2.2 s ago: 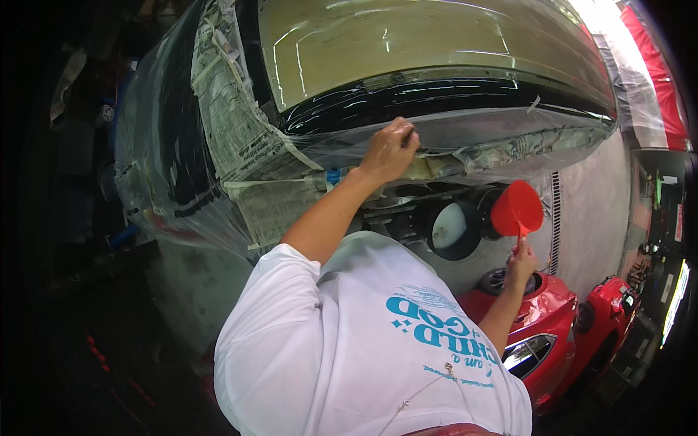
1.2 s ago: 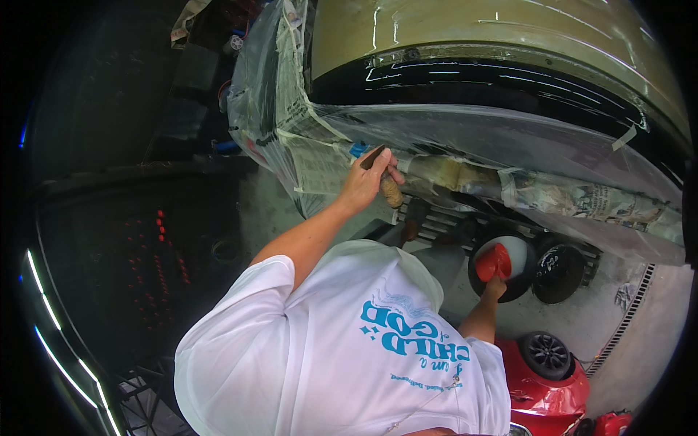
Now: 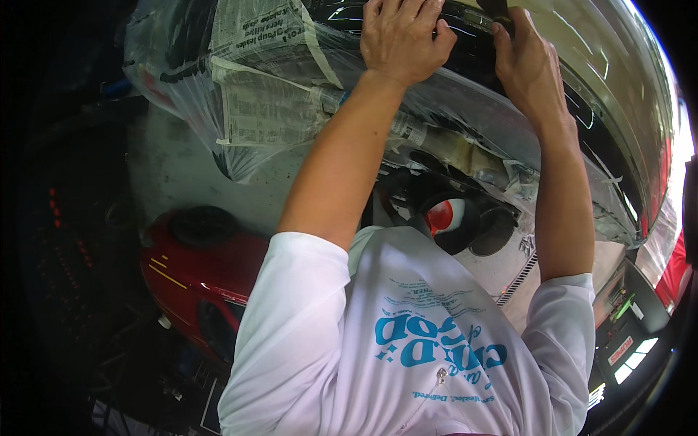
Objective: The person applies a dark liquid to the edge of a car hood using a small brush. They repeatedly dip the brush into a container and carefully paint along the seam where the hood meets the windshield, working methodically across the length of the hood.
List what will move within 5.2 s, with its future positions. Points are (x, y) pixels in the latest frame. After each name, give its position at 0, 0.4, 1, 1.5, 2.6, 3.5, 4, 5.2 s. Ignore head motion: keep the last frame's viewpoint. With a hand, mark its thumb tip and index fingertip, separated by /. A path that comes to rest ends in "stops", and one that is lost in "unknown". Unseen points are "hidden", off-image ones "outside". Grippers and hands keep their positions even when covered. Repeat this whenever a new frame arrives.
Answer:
wooden-handled scraper: (498, 15) (475, 13) (487, 16) (482, 14) (498, 19) (489, 14) (500, 18) (511, 23)
left hand: (447, 25)/outside (451, 25)/outside (456, 28)/outside (459, 27)/outside (462, 27)/(450, 2) (460, 28)/(451, 5) (454, 27)/(448, 6) (451, 27)/(448, 5)
right hand: (496, 25)/(508, 15) (484, 22)/(494, 19) (488, 27)/(499, 26) (478, 17)/(487, 10) (486, 22)/(498, 24) (481, 16)/(495, 21) (489, 20)/(501, 21) (500, 28)/(515, 32)

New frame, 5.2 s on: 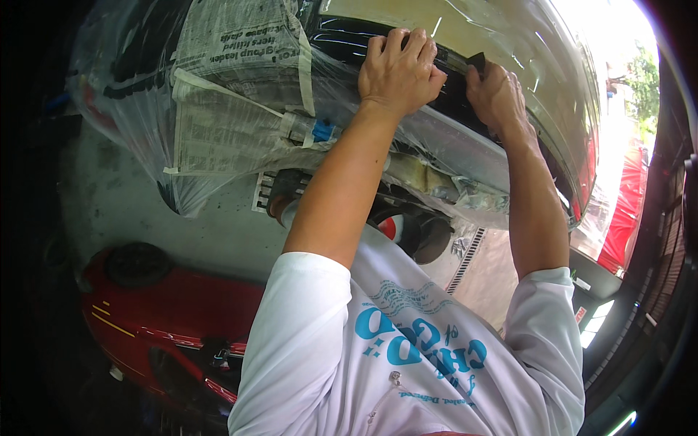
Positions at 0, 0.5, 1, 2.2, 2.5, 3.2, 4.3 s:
wooden-handled scraper: (478, 64) (470, 60) (540, 133) (458, 275) (457, 270) (436, 278) (380, 306)
left hand: (428, 66)/(430, 46) (429, 65)/(430, 44) (427, 67)/(429, 44) (507, 92)/(471, 67) (478, 98)/(452, 58) (479, 91)/(453, 61) (509, 148)/(533, 126)
right hand: (470, 69)/(478, 72) (464, 65)/(472, 68) (533, 119)/(533, 123) (459, 267)/(448, 275) (459, 262)/(449, 270) (437, 271)/(434, 273) (381, 304)/(379, 301)

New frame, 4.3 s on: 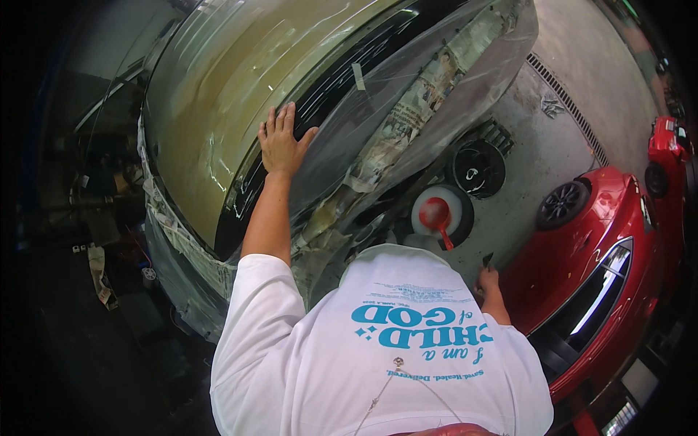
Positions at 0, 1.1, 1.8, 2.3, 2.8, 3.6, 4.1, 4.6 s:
wooden-handled scraper: (485, 268) (456, 261) (442, 230) (412, 229) (410, 235) (404, 246) (388, 256) (391, 257)
black bucket of soapy water: (440, 216) (440, 216) (440, 216) (441, 216) (440, 218) (431, 222) (417, 232) (418, 233)
left hand: (315, 129)/(291, 102) (305, 127)/(288, 102) (305, 128)/(294, 96) (300, 121)/(293, 91) (302, 121)/(294, 89) (310, 123)/(294, 86) (301, 120)/(293, 83) (305, 120)/(293, 81)
right hand: (481, 268)/(483, 265) (449, 269)/(456, 268) (434, 232)/(438, 232) (412, 234)/(416, 229) (409, 238)/(413, 233) (402, 247)/(405, 244) (384, 260)/(388, 256) (390, 261)/(391, 258)

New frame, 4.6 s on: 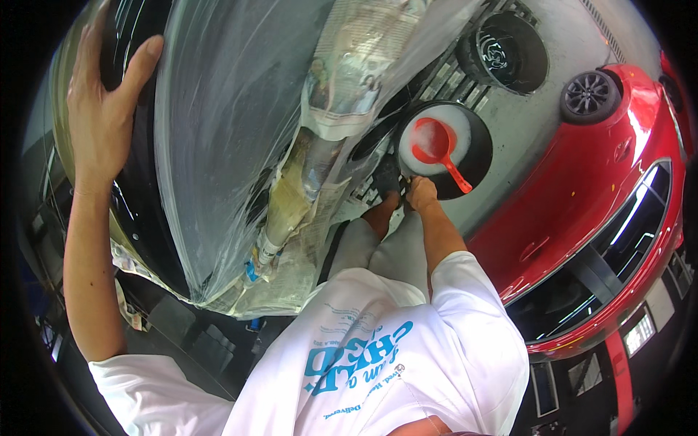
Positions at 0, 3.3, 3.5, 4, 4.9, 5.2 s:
wooden-handled scraper: (411, 185) (554, 167) (499, 93) (473, 77) (510, 39) (524, 46)
black bucket of soapy water: (443, 149) (417, 185) stops
black bucket of clear water: (506, 53) (506, 53) (506, 53) (510, 52) (530, 15) (541, 7)
left hand: (156, 50)/(109, 7) (144, 51)/(120, 58) (105, 99)/(100, 109) (77, 199)/(59, 184) (95, 150)/(77, 141) (148, 78)/(119, 95)
right hand: (412, 192)/(411, 186) (544, 171)/(544, 158) (501, 99)/(501, 90) (479, 83)/(477, 70) (509, 43)/(510, 40) (516, 44)/(517, 41)

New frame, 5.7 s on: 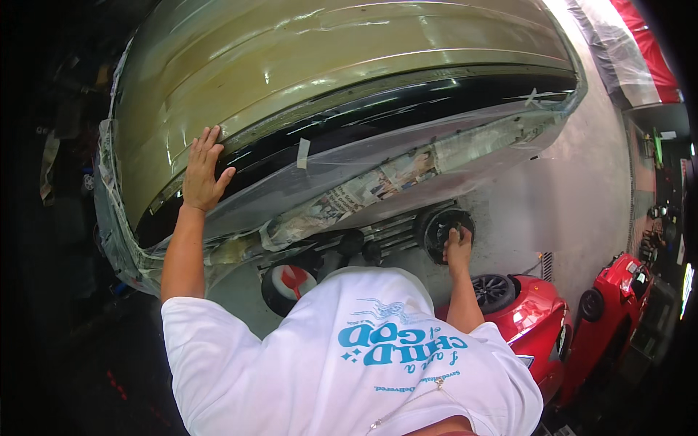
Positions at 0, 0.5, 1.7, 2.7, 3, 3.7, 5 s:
wooden-handled scraper: (456, 233) (490, 102) (462, 72) (451, 67) (451, 65) (453, 61) (458, 64)
left hand: (235, 166)/(221, 148) (291, 108)/(244, 90) (300, 103)/(252, 88) (293, 100)/(252, 84) (301, 102)/(255, 86) (303, 104)/(254, 88) (307, 101)/(257, 86)
right hand: (452, 228)/(455, 227) (489, 116)/(489, 106) (467, 81)/(465, 63) (461, 70)/(458, 66) (450, 55)/(451, 51) (454, 58)/(457, 53) (467, 67)/(467, 62)

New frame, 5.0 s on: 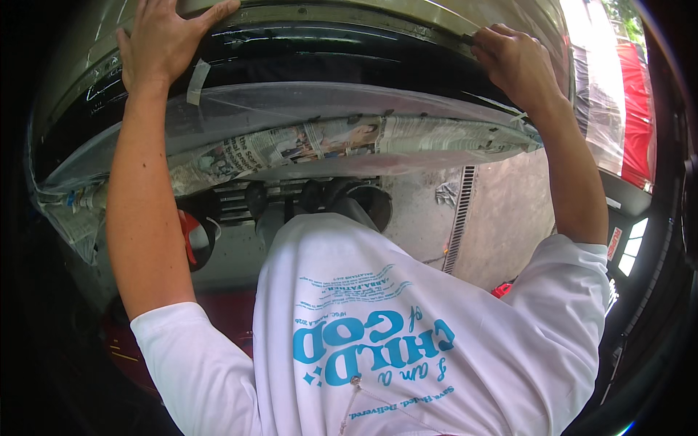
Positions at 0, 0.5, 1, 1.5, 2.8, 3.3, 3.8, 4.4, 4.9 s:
wooden-handled scraper: (469, 40) (461, 32) (460, 36) (456, 31) (463, 37) (467, 40) (471, 34) (465, 29) (461, 40)
left hand: (238, 9)/outside (236, 10)/outside (236, 10)/outside (237, 8)/outside (225, 17)/outside (225, 16)/outside unknown
right hand: (480, 49)/(482, 44) (472, 32)/(483, 23) (471, 40)/(486, 38) (468, 27)/(477, 16) (472, 35)/(484, 26) (475, 40)/(483, 32) (476, 33)/(482, 28) (466, 25)/(479, 22) (473, 30)/(486, 28)

